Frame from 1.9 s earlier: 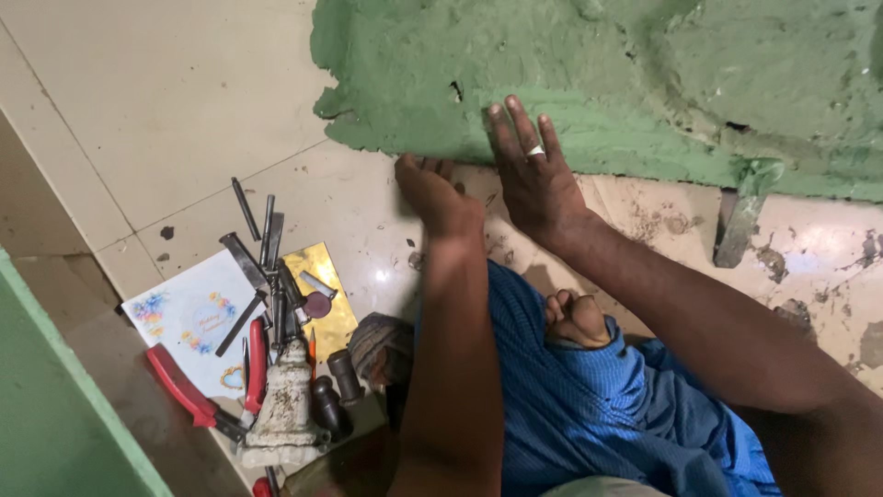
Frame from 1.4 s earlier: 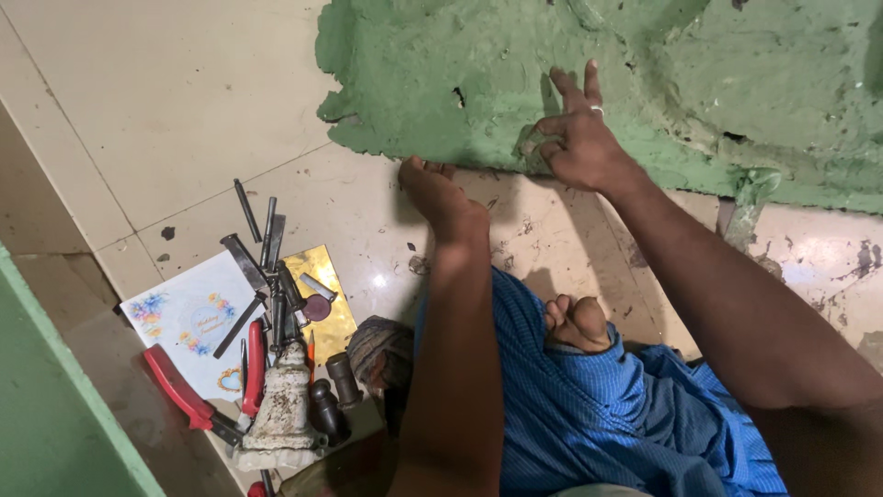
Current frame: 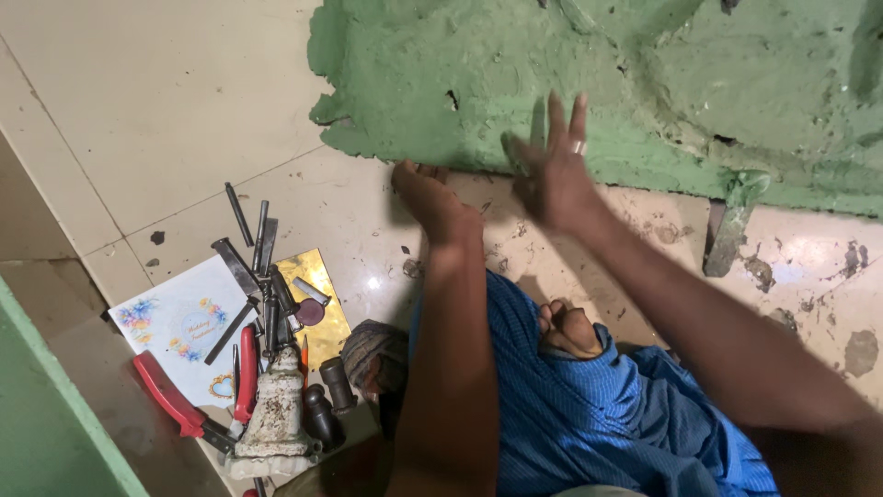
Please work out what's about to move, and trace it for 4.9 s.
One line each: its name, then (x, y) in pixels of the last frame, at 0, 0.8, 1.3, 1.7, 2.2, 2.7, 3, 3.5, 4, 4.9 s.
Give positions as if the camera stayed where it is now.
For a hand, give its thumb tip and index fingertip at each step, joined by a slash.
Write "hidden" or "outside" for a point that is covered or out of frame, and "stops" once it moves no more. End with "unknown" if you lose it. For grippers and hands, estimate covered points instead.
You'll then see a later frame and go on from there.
flat metal scraper with green putty: (730, 225) (730, 225) (730, 225) (730, 225) (730, 225) (730, 225) (730, 225) (753, 247) stops
left hand: (404, 161)/(417, 138) (395, 156)/(409, 138) (401, 150)/(423, 131) (395, 157)/(410, 134) (392, 158)/(411, 134) (398, 155)/(411, 136) (405, 153)/(417, 134) (407, 174)/(420, 161) (707, 282)/(708, 239) (721, 236)/(726, 284)
right hand: (513, 185)/(507, 135) (512, 211)/(511, 153) (462, 184)/(448, 144) (545, 186)/(517, 129) (447, 157)/(458, 114) (509, 185)/(482, 154) (527, 199)/(514, 166) (728, 259)/(837, 246) (727, 264)/(819, 247) (740, 274)/(815, 260)

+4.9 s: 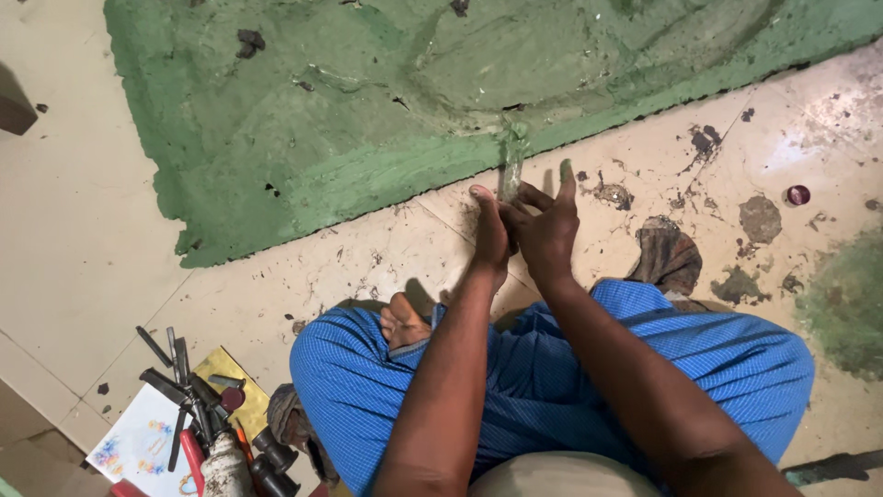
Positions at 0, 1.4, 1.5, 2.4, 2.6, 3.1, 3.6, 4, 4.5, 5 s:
flat metal scraper with green putty: (510, 177) (511, 168) (506, 165) (319, 136) (306, 130) (300, 127) (299, 125) (299, 123) (211, 135) (199, 142)
left hand: (471, 182)/(516, 216) (484, 187)/(533, 191) (475, 182)/(528, 192) (272, 146)/(349, 156) (258, 137)/(335, 149) (252, 136)/(329, 148) (255, 136)/(330, 148) (258, 132)/(333, 145) (163, 160)/(250, 146) (149, 167)/(230, 149)
right hand: (504, 205)/(571, 160) (562, 137)/(559, 98) (563, 139)/(558, 88) (530, 132)/(498, 115) (577, 133)/(535, 113) (498, 182)/(517, 115) (499, 188)/(497, 125) (491, 192)/(471, 142) (484, 173)/(489, 123) (401, 113)/(375, 111)

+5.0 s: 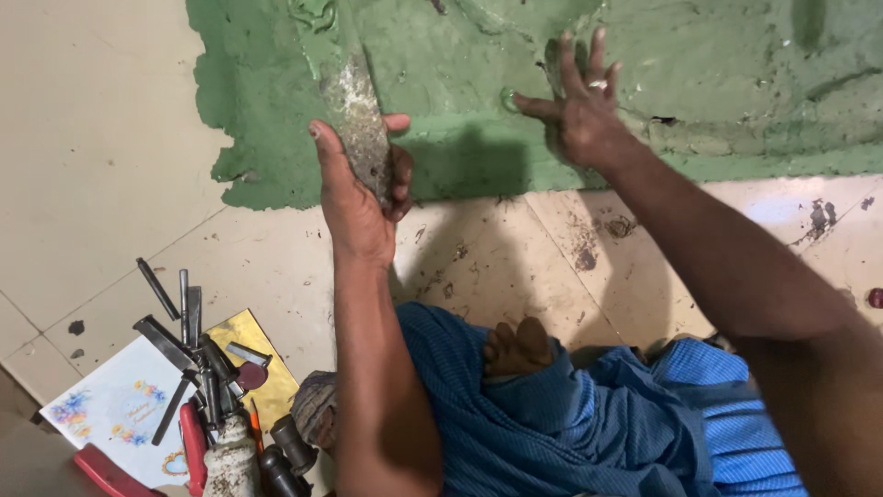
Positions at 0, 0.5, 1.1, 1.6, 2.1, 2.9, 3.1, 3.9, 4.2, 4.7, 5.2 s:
flat metal scraper with green putty: (349, 97) (307, 101) (324, 101) (445, 120) (459, 129) (406, 122) (404, 113) (377, 105) (378, 103) (376, 104) (377, 92)
left hand: (308, 128)/(399, 123) (266, 131)/(363, 117) (280, 125)/(380, 125) (390, 121)/(468, 172) (402, 125)/(476, 181) (372, 117)/(434, 155) (371, 117)/(434, 150) (346, 122)/(413, 144) (348, 121)/(415, 143) (346, 116)/(415, 138) (345, 118)/(414, 135)
right hand: (554, 119)/(520, 104) (561, 116)/(520, 94) (497, 149)/(486, 114) (528, 106)/(516, 110) (572, 51)/(556, 64) (575, 129)/(562, 108) (551, 117)/(541, 84) (539, 93)/(514, 55) (536, 125)/(517, 74) (538, 102)/(548, 77) (506, 90)/(525, 49)

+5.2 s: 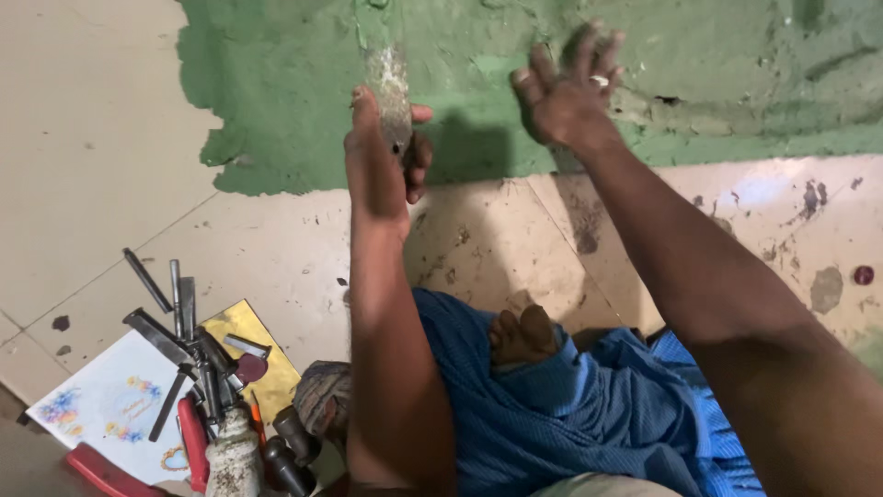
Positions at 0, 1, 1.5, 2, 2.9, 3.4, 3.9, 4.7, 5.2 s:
flat metal scraper with green putty: (386, 76) (371, 81) (370, 79) (382, 87) (400, 83) (433, 85) (433, 88) (438, 69) (426, 77)
left hand: (353, 103)/(423, 123) (341, 100)/(414, 120) (340, 100)/(414, 120) (347, 106)/(415, 123) (365, 94)/(435, 115) (393, 86)/(465, 122) (392, 95)/(461, 131) (392, 86)/(460, 119) (388, 86)/(459, 118)
right hand: (510, 78)/(527, 36) (445, 120)/(444, 73) (430, 123)/(429, 82) (464, 140)/(479, 96) (541, 150)/(548, 105) (526, 172)/(512, 148) (518, 150)/(525, 120) (579, 178)/(603, 128) (546, 154)/(556, 117)

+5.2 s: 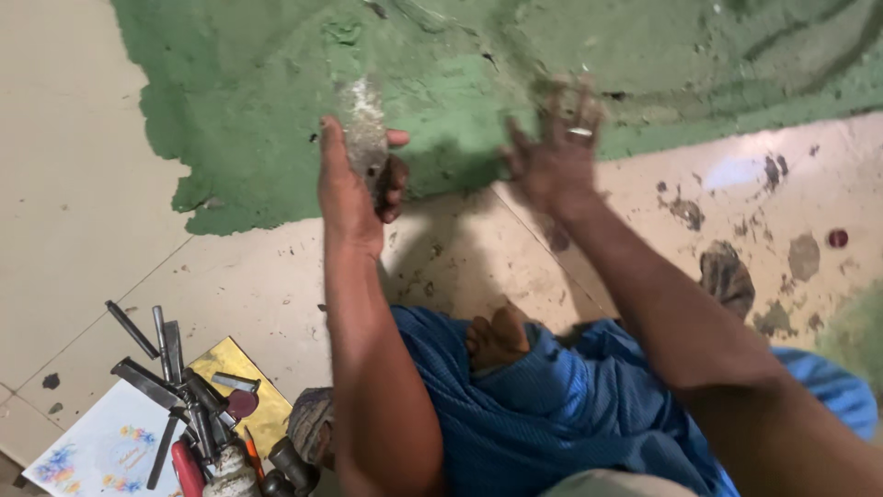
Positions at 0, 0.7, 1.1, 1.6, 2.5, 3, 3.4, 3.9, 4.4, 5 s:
flat metal scraper with green putty: (359, 104) (370, 107) (357, 104) (357, 103) (347, 108) (342, 112) (338, 109) (311, 117) (308, 112) (399, 115)
left hand: (322, 117)/(398, 136) (330, 121)/(404, 143) (318, 118)/(397, 138) (317, 120)/(394, 137) (312, 129)/(388, 146) (308, 129)/(383, 140) (301, 131)/(381, 138) (275, 140)/(360, 140) (270, 143)/(356, 139) (352, 124)/(428, 155)
right hand: (500, 157)/(505, 121) (443, 152)/(454, 110) (421, 134)/(424, 92) (423, 105)/(430, 70) (507, 131)/(485, 102) (406, 176)/(406, 131) (396, 165)/(405, 121) (377, 163)/(375, 125) (397, 123)/(399, 87) (491, 83)/(493, 48)

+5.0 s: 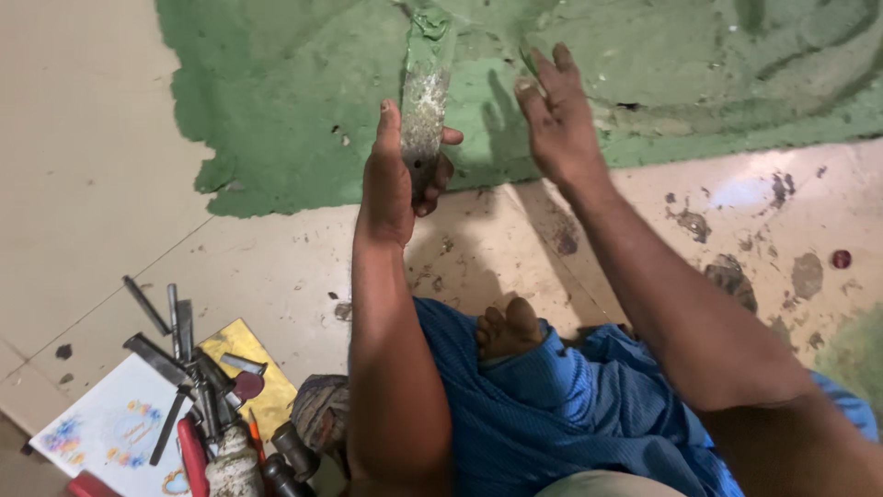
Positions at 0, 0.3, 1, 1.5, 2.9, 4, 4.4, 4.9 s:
flat metal scraper with green putty: (426, 99) (454, 114) (462, 112) (445, 102) (211, 128) (200, 120) (207, 125) (206, 125)
left hand: (380, 105)/(452, 142) (422, 106)/(471, 160) (435, 110)/(474, 171) (407, 111)/(463, 148) (180, 161)/(260, 127) stops
right hand: (519, 74)/(522, 39) (471, 103)/(485, 51) (477, 105)/(487, 47) (484, 95)/(487, 22) (460, 133)/(416, 119) (374, 154)/(351, 117) (361, 144)/(335, 114) (351, 119)/(326, 94)

